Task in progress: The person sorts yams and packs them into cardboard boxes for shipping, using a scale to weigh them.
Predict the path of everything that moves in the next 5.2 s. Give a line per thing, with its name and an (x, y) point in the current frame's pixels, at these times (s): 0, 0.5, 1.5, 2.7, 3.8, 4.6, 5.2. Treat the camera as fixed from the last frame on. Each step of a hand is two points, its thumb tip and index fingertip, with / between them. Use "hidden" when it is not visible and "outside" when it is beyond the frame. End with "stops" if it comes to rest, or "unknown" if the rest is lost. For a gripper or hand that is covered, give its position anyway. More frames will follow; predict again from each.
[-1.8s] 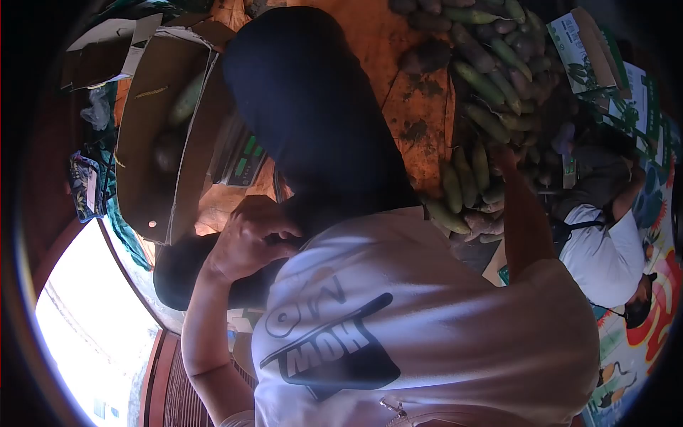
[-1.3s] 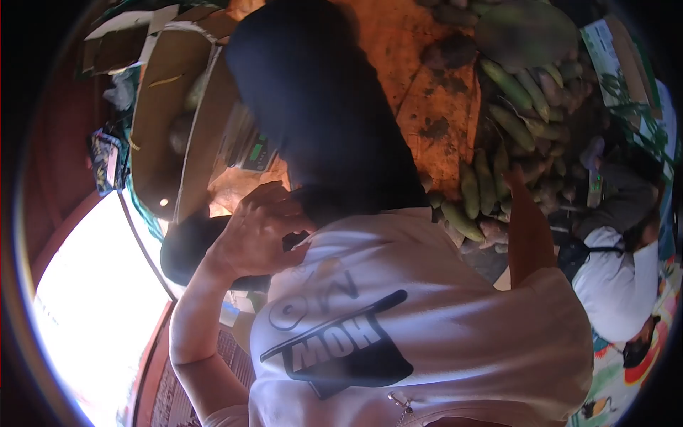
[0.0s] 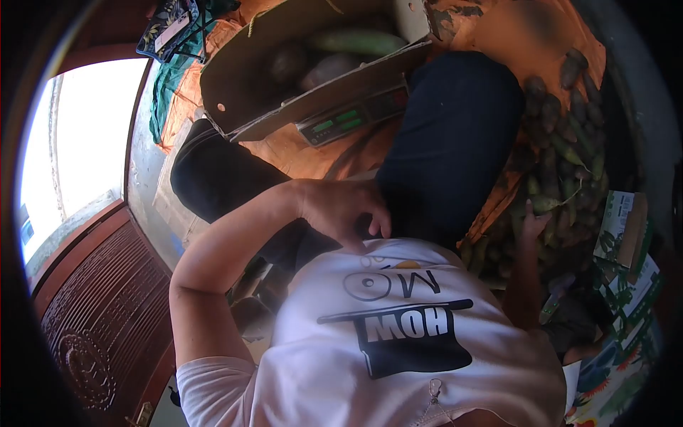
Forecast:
open cardboard box with yellow handles: (315, 64) (315, 64) (315, 64) (315, 64) (145, 183) (169, 272) (181, 264)
green yam with long thin root: (544, 204) (583, 89) hidden hidden hidden hidden hidden
left hand: (366, 255)/(383, 237) (339, 242)/(362, 226) unknown
right hand: (529, 200)/(546, 204) (569, 91)/(590, 88) (525, 174)/(531, 165) (366, 81)/(341, 46) (163, 155)/(165, 156) (141, 186)/(133, 187) (220, 90)/(200, 74)

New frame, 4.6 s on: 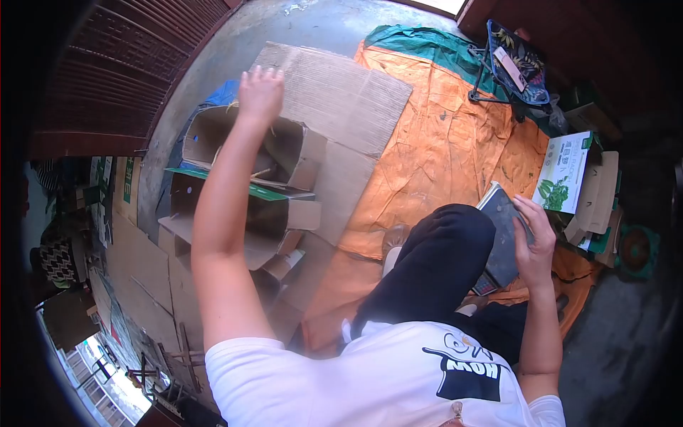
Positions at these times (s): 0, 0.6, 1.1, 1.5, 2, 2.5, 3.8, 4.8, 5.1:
open cardboard box with yellow handles: (254, 152) (260, 156) (280, 159) stops
cardboard box with green flap: (576, 184) (576, 184) (576, 184) (576, 184) (581, 186) (576, 184) (533, 247) (534, 257) (540, 261)
left hand: (279, 87)/(277, 72) (319, 158)/(314, 149) (359, 155)/(352, 130) (586, 133)/(581, 101) (602, 194)/(606, 165) (607, 206)/(612, 180) (541, 236)/(539, 199) (496, 223)/(513, 210) (511, 218)/(523, 195)
right hand: (519, 220)/(517, 202) (572, 322)/(580, 313) (568, 341)/(576, 335) (589, 265)/(596, 257) (572, 207)/(580, 203) (564, 210)/(564, 212) (545, 311)/(541, 304) (548, 376)/(553, 370) (470, 377)/(472, 374)

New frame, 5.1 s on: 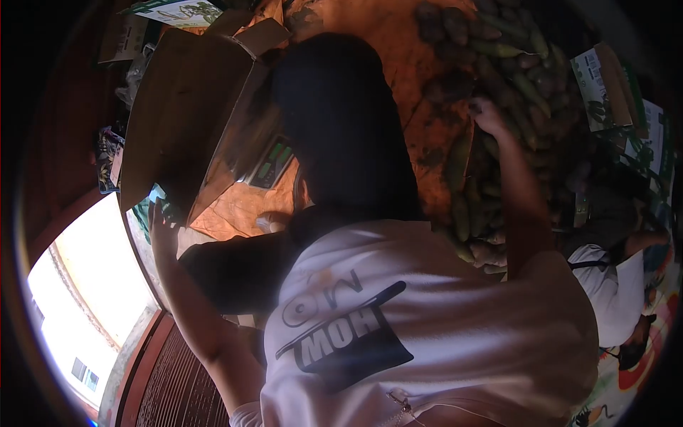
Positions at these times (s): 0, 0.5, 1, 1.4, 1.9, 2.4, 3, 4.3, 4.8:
olive-green tapered yam: (458, 162) (447, 152) (433, 113) (376, 7) (178, 168) hidden hidden hidden hidden
left hand: (170, 214)/(156, 198) (125, 256)/(116, 256) (106, 204)/(95, 203) (118, 186)/(107, 176) (124, 195)/(125, 183) (121, 199)/(123, 194) (102, 194)/(103, 184) (143, 264)/(137, 257) (142, 268)/(137, 261)
right hand: (465, 110)/(466, 102) (442, 163)/(460, 161) (435, 158)/(453, 152) (435, 33)/outside (215, 144)/(209, 129) unknown

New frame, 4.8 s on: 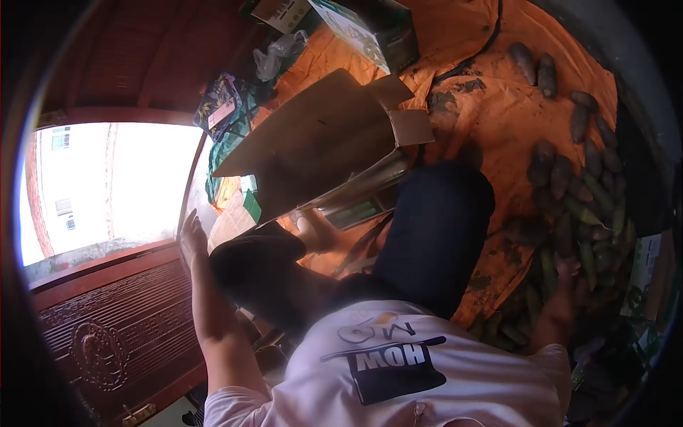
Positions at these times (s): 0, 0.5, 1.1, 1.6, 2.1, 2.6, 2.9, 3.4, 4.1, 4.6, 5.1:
cardboard box with green flap: (320, 147) (320, 147) (320, 147) (315, 161) (313, 163) (316, 163) (319, 160) (319, 154) stops
long gray-brown yam: (565, 235) (554, 243) (574, 235) (290, 174) hidden hidden hidden hidden hidden hidden hidden
left hand: (195, 218)/(195, 210) (194, 213)/(194, 201) (222, 152)/(221, 136) (232, 160)/(236, 152) (228, 166)/(232, 165) (230, 166)/(236, 163) (236, 161)/(241, 155) (193, 153)/(201, 139) (193, 197)/(195, 190) (187, 225)/(188, 214) (189, 217)/(191, 203)
right hand: (556, 255)/(577, 255) (542, 254)/(566, 258) (585, 266)/(585, 260) (287, 170)/(310, 147) (305, 163)/(317, 154) (316, 162)/(325, 151) (281, 139)/(291, 124) (545, 260)/(548, 254) (532, 299)/(538, 297) (536, 284)/(552, 279) (522, 284)/(541, 284)

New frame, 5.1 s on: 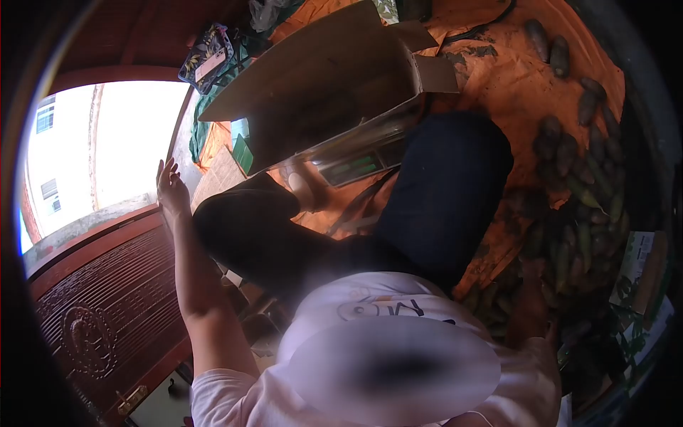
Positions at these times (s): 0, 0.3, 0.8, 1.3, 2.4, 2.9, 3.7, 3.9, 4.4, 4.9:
cardboard box with green flap: (326, 91) (326, 91) (326, 91) (326, 91) (326, 110) (326, 98) stops
large green yam: (533, 243) (521, 263) (612, 202) outside hidden hidden hidden hidden hidden hidden
left hand: (170, 173)/(172, 158) (169, 146)/(174, 130) (207, 74)/(207, 57) (221, 91)/(222, 77) (227, 95)/(231, 91) (209, 90)/(222, 77) (176, 135)/(188, 127) (176, 155)/(187, 150) (177, 173)/(187, 173) (175, 174)/(181, 171)
right hand: (521, 256)/(539, 258) (527, 246)/(520, 250) (616, 224)/(612, 209) outside (315, 133)/(310, 119) (560, 113)/(563, 99) (531, 246)/(535, 243) (534, 220)/(542, 226) (537, 190)/(539, 224) (528, 194)/(540, 224)

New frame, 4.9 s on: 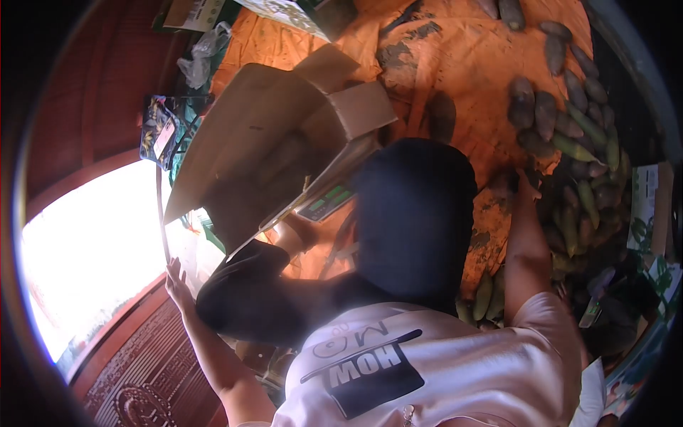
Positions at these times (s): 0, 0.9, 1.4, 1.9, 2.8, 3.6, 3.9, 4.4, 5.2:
large round dark purple yam: (512, 179) (216, 169) (281, 145) (295, 141) hidden hidden hidden hidden hidden
short brown yam: (441, 114) (441, 114) (441, 114) (441, 114) (441, 114) (440, 112) (454, 143) (506, 63) (292, 175)
left hand: (166, 266)/(172, 257) (171, 197)/(170, 188) (172, 196)/(173, 194) (172, 197)/(172, 189) (145, 212)/(146, 198) (168, 236)/(169, 228) (155, 227)/(157, 218) (161, 201)/(158, 186) (171, 198)/(171, 187)
right hand: (515, 170)/(536, 196) (226, 209)/(175, 137) (292, 167)/(274, 116) (309, 161)/(290, 118) (494, 181)/(504, 172) (429, 123)/(458, 114) (444, 155)/(472, 143) (501, 100)/(539, 50) (297, 161)/(271, 143)

